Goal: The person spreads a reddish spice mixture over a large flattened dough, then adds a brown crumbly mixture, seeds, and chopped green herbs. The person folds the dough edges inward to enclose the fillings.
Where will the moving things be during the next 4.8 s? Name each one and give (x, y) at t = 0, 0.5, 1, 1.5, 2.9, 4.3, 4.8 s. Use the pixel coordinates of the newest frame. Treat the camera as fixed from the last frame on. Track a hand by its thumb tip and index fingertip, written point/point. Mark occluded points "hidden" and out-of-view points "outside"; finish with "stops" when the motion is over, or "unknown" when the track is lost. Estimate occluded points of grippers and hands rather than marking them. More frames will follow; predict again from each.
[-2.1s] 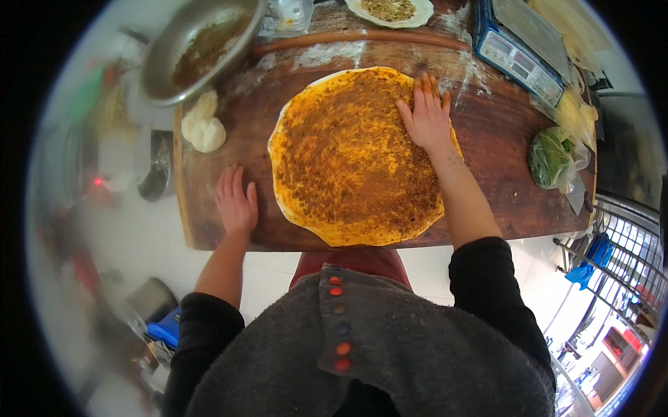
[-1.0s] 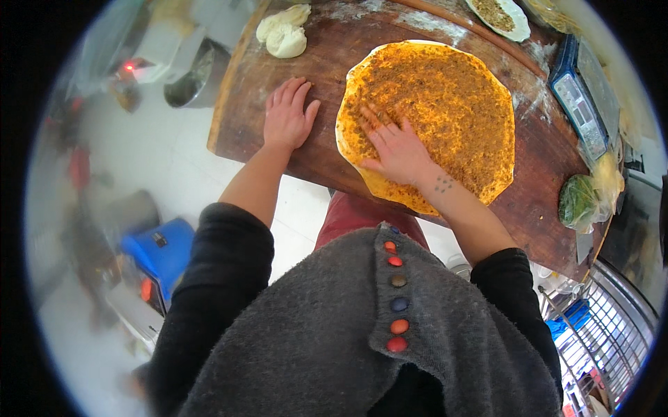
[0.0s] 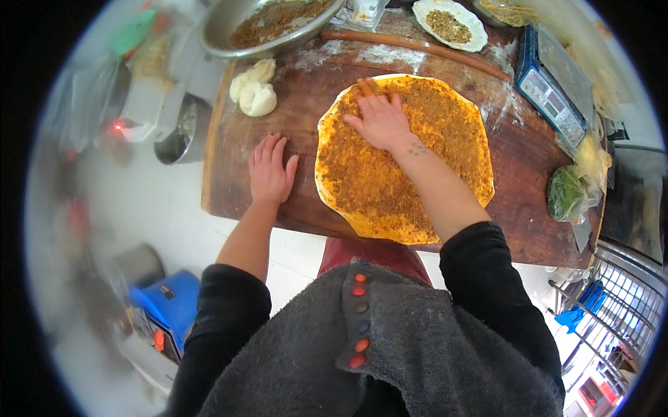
left hand: (294, 156)/(282, 139) (293, 159)/(283, 140) (291, 158)/(281, 138) (294, 154)/(283, 134) (299, 139)/(279, 126) (298, 143)/(279, 129) (301, 149)/(280, 133)
right hand: (349, 116)/(362, 88) (349, 115)/(363, 87) (449, 153)/(466, 133) (341, 208)/(358, 176) (414, 108)/(440, 97) (450, 70)/(451, 71) (426, 32)/(429, 27)

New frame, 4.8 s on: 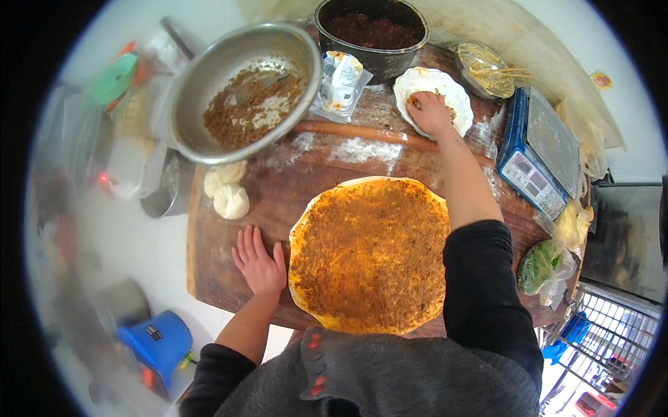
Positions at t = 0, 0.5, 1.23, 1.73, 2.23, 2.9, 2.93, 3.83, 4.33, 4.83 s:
handful of chopped nuts and seeds: (428, 104) (429, 114) (444, 213) (456, 263) (427, 285) (416, 210) (417, 207) (345, 233) (362, 292) (377, 255)
left hand: (276, 246)/(255, 229) (276, 245)/(254, 228) (278, 236)/(256, 221) (280, 234)/(258, 218) stops
right hand: (407, 106)/(412, 98) (410, 107)/(420, 111) (449, 189)/(438, 191) (452, 239)/(447, 241) (416, 274)/(418, 271) (396, 208)/(404, 196) (397, 205)/(404, 194) (335, 246)/(334, 226) (354, 298)/(349, 291) (394, 258)/(394, 246)

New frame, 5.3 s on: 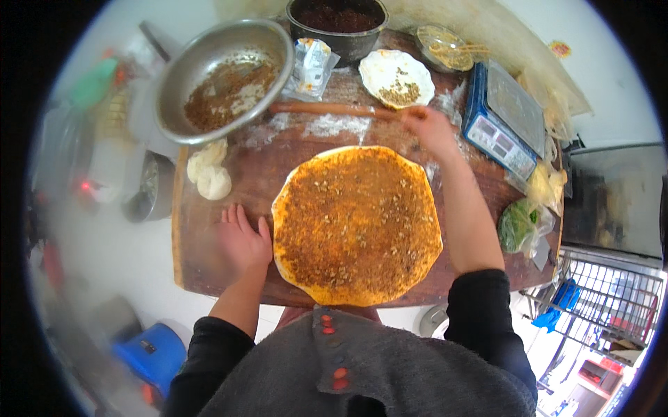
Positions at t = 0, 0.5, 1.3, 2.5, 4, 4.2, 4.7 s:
right hand: (405, 121)/(403, 116) (401, 85)/(405, 84) (398, 115)/(402, 113) (391, 84)/(393, 85) (384, 234)/(385, 230) (385, 250)/(385, 242) (406, 254)/(405, 246)

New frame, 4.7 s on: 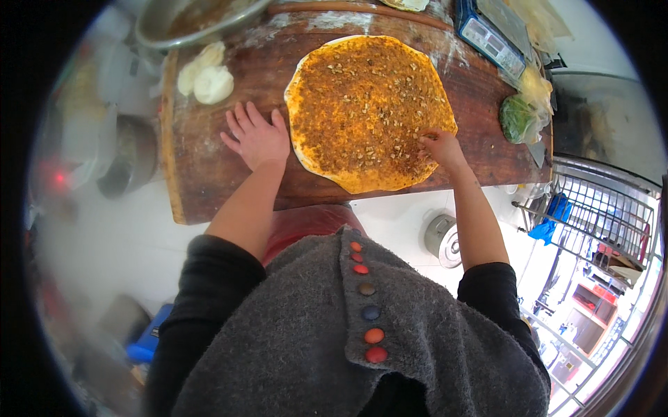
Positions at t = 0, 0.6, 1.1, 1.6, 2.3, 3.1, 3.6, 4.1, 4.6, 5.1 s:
right hand: (421, 141)/(417, 136) (426, 108)/(423, 104) (333, 104)/(332, 94) (329, 92)/(322, 86) (385, 75)/(380, 70) (377, 1)/(381, 4) outside (430, 83)/(429, 88) (401, 116)/(399, 113) (373, 81)/(375, 70)

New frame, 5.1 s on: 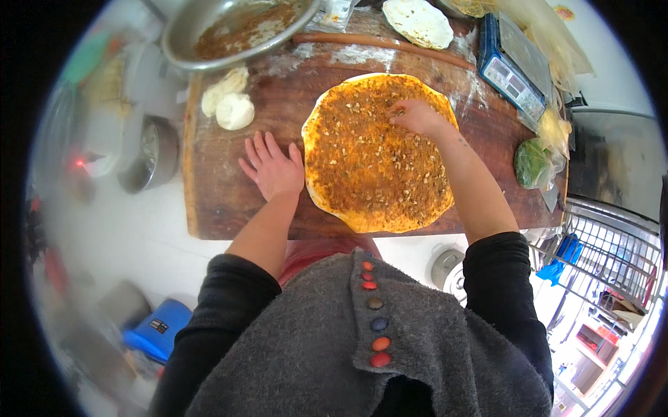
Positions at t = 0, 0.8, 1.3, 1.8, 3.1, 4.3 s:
handful of chopped green herbs: hidden hidden hidden hidden (520, 147) (421, 117)
right hand: (391, 120)/(394, 108) (404, 112)/(406, 103) (397, 132)/(395, 125) (420, 75)/(422, 70) (522, 144)/(524, 143) (420, 114)/(426, 107)

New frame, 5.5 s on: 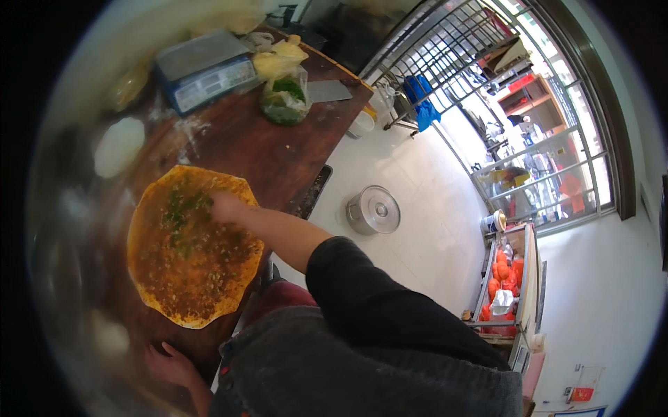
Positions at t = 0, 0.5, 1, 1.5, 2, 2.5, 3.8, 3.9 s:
handful of chopped green herbs: (207, 206) (205, 266) (178, 259) (153, 225) (161, 188) (155, 269) (172, 221) (172, 221)
right hand: (205, 210)/(211, 202) (209, 277)/(200, 271) (184, 266)/(179, 264) (154, 229)/(149, 224) (161, 195)/(157, 188) (159, 274)/(154, 277) (215, 228)/(207, 224) (212, 220)/(203, 214)

